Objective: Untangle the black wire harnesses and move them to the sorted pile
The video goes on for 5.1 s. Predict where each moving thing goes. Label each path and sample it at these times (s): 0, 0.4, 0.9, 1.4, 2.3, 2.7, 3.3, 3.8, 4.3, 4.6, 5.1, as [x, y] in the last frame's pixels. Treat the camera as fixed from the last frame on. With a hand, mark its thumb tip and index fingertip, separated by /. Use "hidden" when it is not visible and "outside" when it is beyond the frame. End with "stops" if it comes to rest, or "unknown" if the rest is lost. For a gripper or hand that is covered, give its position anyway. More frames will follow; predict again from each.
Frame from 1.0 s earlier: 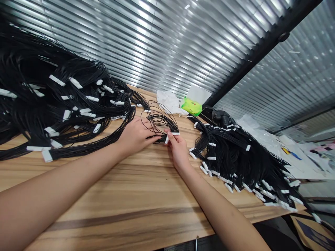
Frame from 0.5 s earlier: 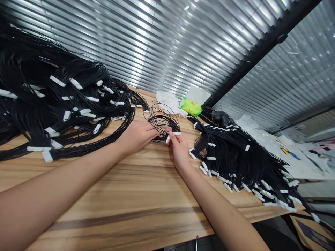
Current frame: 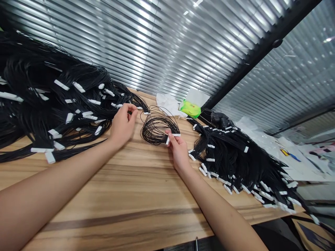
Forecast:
black wire harness with white connectors: [159, 128] [159, 128] [162, 127] [162, 127] [160, 127] [160, 128] [159, 129] [155, 130] [153, 131] stops
left hand: [138, 112]/[138, 111] [141, 116]/[142, 115] [158, 136]/[159, 135] [159, 133]/[157, 132] [155, 136]/[155, 137] [146, 131]/[149, 128] [147, 126]/[151, 125] [148, 119]/[135, 109] [141, 114]/[146, 108] [142, 113]/[148, 111] [142, 112]/[143, 104]
right hand: [169, 133]/[164, 132] [170, 134]/[165, 131] [170, 133]/[165, 132] [169, 133]/[164, 132] [167, 133]/[163, 133] [167, 134]/[162, 133] [166, 135]/[161, 134] [164, 136]/[159, 135] stops

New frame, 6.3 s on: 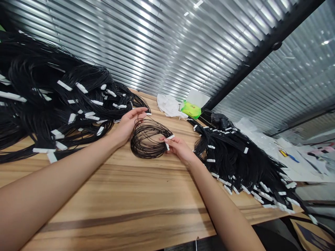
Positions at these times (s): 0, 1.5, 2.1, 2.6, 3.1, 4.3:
black wire harness with white connectors: [150, 138] [154, 129] [129, 116] [63, 40] [41, 64] hidden
left hand: [147, 114]/[148, 110] [124, 103]/[135, 107] [33, 50]/[57, 64] outside outside/[10, 66] [182, 131]/[182, 126]
right hand: [165, 139]/[159, 139] [179, 129]/[176, 132] [166, 137]/[162, 141] [120, 67]/[122, 70] [94, 82]/[101, 82] [185, 123]/[184, 120]

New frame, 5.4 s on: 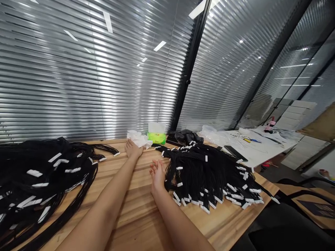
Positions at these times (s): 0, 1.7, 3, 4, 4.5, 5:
right hand: [158, 161]/[159, 160] [154, 157]/[153, 151] [142, 164]/[143, 153] [141, 146]/[139, 144] [143, 145]/[144, 140] [145, 140]/[147, 140]

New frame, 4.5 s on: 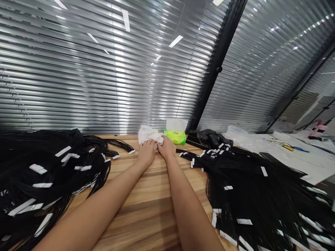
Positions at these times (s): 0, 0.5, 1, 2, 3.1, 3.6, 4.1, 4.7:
black wire harness with white connectors: hidden hidden hidden hidden hidden [206, 161] [164, 156] [140, 169]
left hand: [152, 147]/[157, 142] [147, 142]/[144, 134] [150, 146]/[150, 138] [155, 144]/[154, 135] [183, 146]/[187, 144] [196, 162]/[199, 158] unknown
right hand: [159, 142]/[161, 137] [162, 136]/[164, 137] [158, 140]/[157, 141] [158, 141]/[158, 141] [175, 151]/[170, 151] [166, 184]/[163, 191] [192, 191]/[194, 176] [141, 186]/[135, 191]

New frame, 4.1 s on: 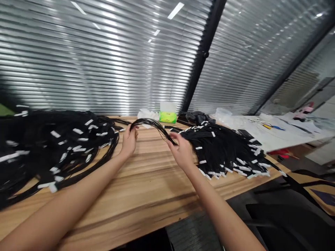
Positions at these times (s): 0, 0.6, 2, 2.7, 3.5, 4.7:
black wire harness with white connectors: [152, 123] [138, 134] [127, 141] [126, 141] [132, 139] [141, 131]
right hand: [167, 141]/[170, 135] [139, 143]/[136, 147] [135, 153]/[134, 154] [135, 152]/[135, 154] [139, 147]/[137, 151] [144, 144]/[145, 150]

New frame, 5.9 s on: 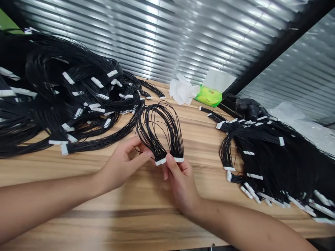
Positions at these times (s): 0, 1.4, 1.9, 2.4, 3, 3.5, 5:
black wire harness with white connectors: [161, 130] [165, 128] [141, 147] [155, 137] [147, 142] [149, 140] [164, 129]
left hand: [151, 153]/[152, 154] [139, 144]/[142, 120] [134, 126]/[139, 121] [155, 150]/[160, 142] [158, 148]/[157, 150] [151, 143]/[152, 145] [153, 147]/[150, 151]
right hand: [167, 154]/[165, 167] [174, 150]/[171, 161] [167, 172]/[159, 181] [168, 157]/[161, 168] [161, 161]/[156, 169] [164, 160]/[161, 172] [171, 151]/[170, 163]

